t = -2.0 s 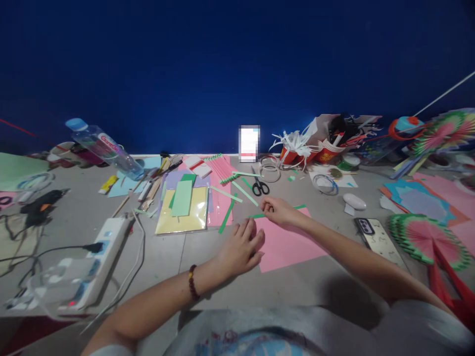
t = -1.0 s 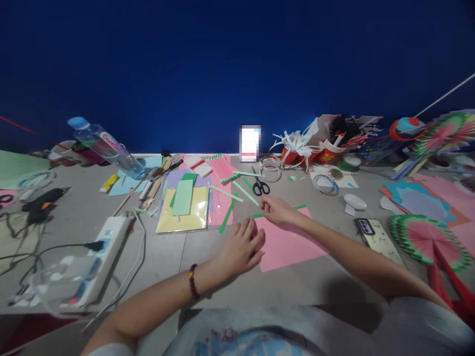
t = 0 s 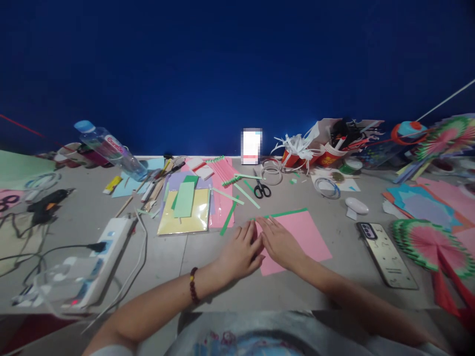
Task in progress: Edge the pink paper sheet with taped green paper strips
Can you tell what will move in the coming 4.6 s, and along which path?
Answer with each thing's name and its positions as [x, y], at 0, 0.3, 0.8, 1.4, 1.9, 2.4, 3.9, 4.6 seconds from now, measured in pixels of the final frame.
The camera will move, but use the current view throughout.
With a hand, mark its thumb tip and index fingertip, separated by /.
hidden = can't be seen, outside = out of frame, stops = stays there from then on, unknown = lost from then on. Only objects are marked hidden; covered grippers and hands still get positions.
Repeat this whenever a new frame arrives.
pink paper sheet with green edge: [292, 240] [292, 240] [289, 246] [294, 262] [284, 236] [295, 239] [287, 238] [269, 190]
left hand: [263, 257]/[262, 235] [263, 258]/[263, 233] [263, 257]/[264, 233] [261, 252]/[261, 237] [259, 212]/[260, 211] [259, 210]/[263, 212] [260, 215]/[267, 214] [258, 211]/[266, 210]
right hand: [265, 235]/[255, 222] [272, 231]/[264, 219] [266, 225]/[260, 216] [263, 224]/[262, 226] [270, 212]/[263, 215] [275, 215]/[268, 218] [276, 214]/[270, 217] [269, 216]/[267, 214]

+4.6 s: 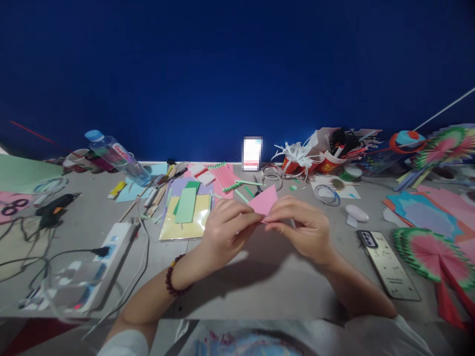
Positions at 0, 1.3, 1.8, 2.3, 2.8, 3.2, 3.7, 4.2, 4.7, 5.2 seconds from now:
pink paper sheet with green edge: [265, 204] [255, 210] [273, 211] [283, 231] [292, 256] [290, 256] [291, 257] [291, 258] [287, 241] [285, 232]
left hand: [257, 220]/[264, 219] [274, 248]/[276, 250] [277, 265]/[282, 260] [238, 212]/[229, 218] [257, 260]/[263, 243] [263, 278]/[272, 251] [264, 278]/[272, 251] [265, 280]/[271, 256] [266, 284]/[271, 258] [266, 282]/[270, 252]
right hand: [267, 224]/[265, 223] [283, 185]/[273, 187] [306, 173]/[299, 175] [304, 199]/[307, 201] [282, 229]/[276, 221] [279, 231]/[269, 221] [288, 219]/[280, 209] [285, 228]/[282, 212] [271, 218]/[265, 203] [256, 203]/[251, 201]

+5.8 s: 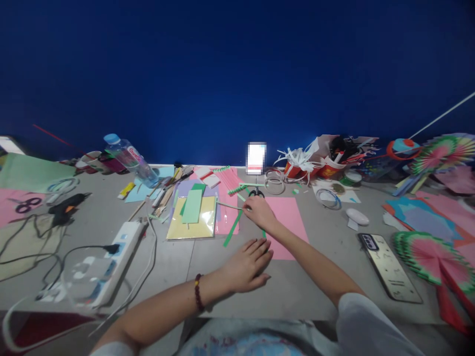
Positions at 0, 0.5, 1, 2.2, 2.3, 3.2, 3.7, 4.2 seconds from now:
green paper strip: [233, 228] [244, 216] [245, 226] [246, 215] [246, 215] [251, 219] [251, 226] [250, 226]
white tape roll: [275, 186] [275, 186] hidden [274, 185] [273, 186] [258, 190] [261, 184] [261, 185]
left hand: [269, 279]/[274, 254] [247, 216]/[250, 204] [268, 203]/[267, 198] [250, 191]/[247, 193] [250, 191]/[247, 193] [251, 197]/[254, 198] [256, 200]/[258, 202] [259, 205]/[262, 206]
right hand: [244, 208]/[243, 210] [253, 212]/[246, 213] [264, 198]/[260, 189] [279, 189]/[273, 187] [279, 191]/[272, 187] [260, 197]/[258, 197] [264, 195]/[261, 195] [265, 192]/[261, 191]

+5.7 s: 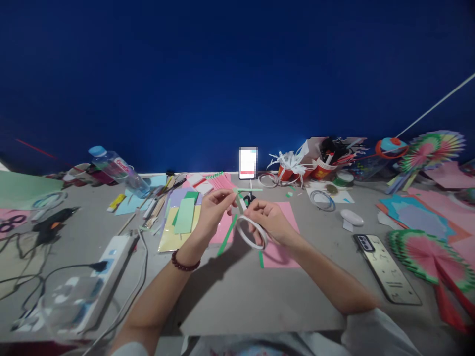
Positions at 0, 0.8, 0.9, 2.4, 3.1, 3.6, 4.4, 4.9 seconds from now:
white tape roll: [252, 232] [254, 221] [254, 221] [254, 220] [255, 220] [255, 220] [255, 220] [252, 218]
left hand: [238, 194]/[236, 197] [244, 202]/[244, 204] [243, 203]/[244, 204] [244, 204]/[244, 206] [245, 205]/[245, 207] [244, 205]/[245, 208] [247, 203]/[247, 205] [242, 196]/[242, 201]

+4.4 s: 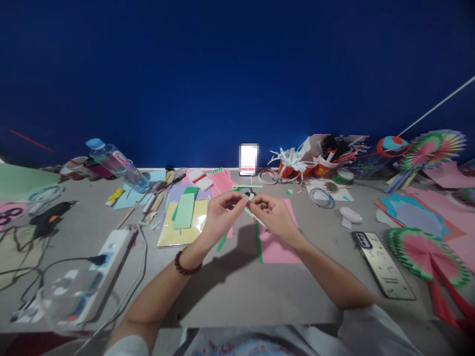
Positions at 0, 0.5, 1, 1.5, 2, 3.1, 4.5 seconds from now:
white tape roll: [255, 217] [252, 214] [251, 214] [252, 213] [253, 212] [248, 209] [248, 210]
left hand: [247, 199]/[247, 201] [242, 192]/[242, 197] [244, 192]/[244, 197] [243, 192]/[244, 194] [243, 191]/[244, 194] [241, 190]/[239, 193] [244, 192]/[243, 192]

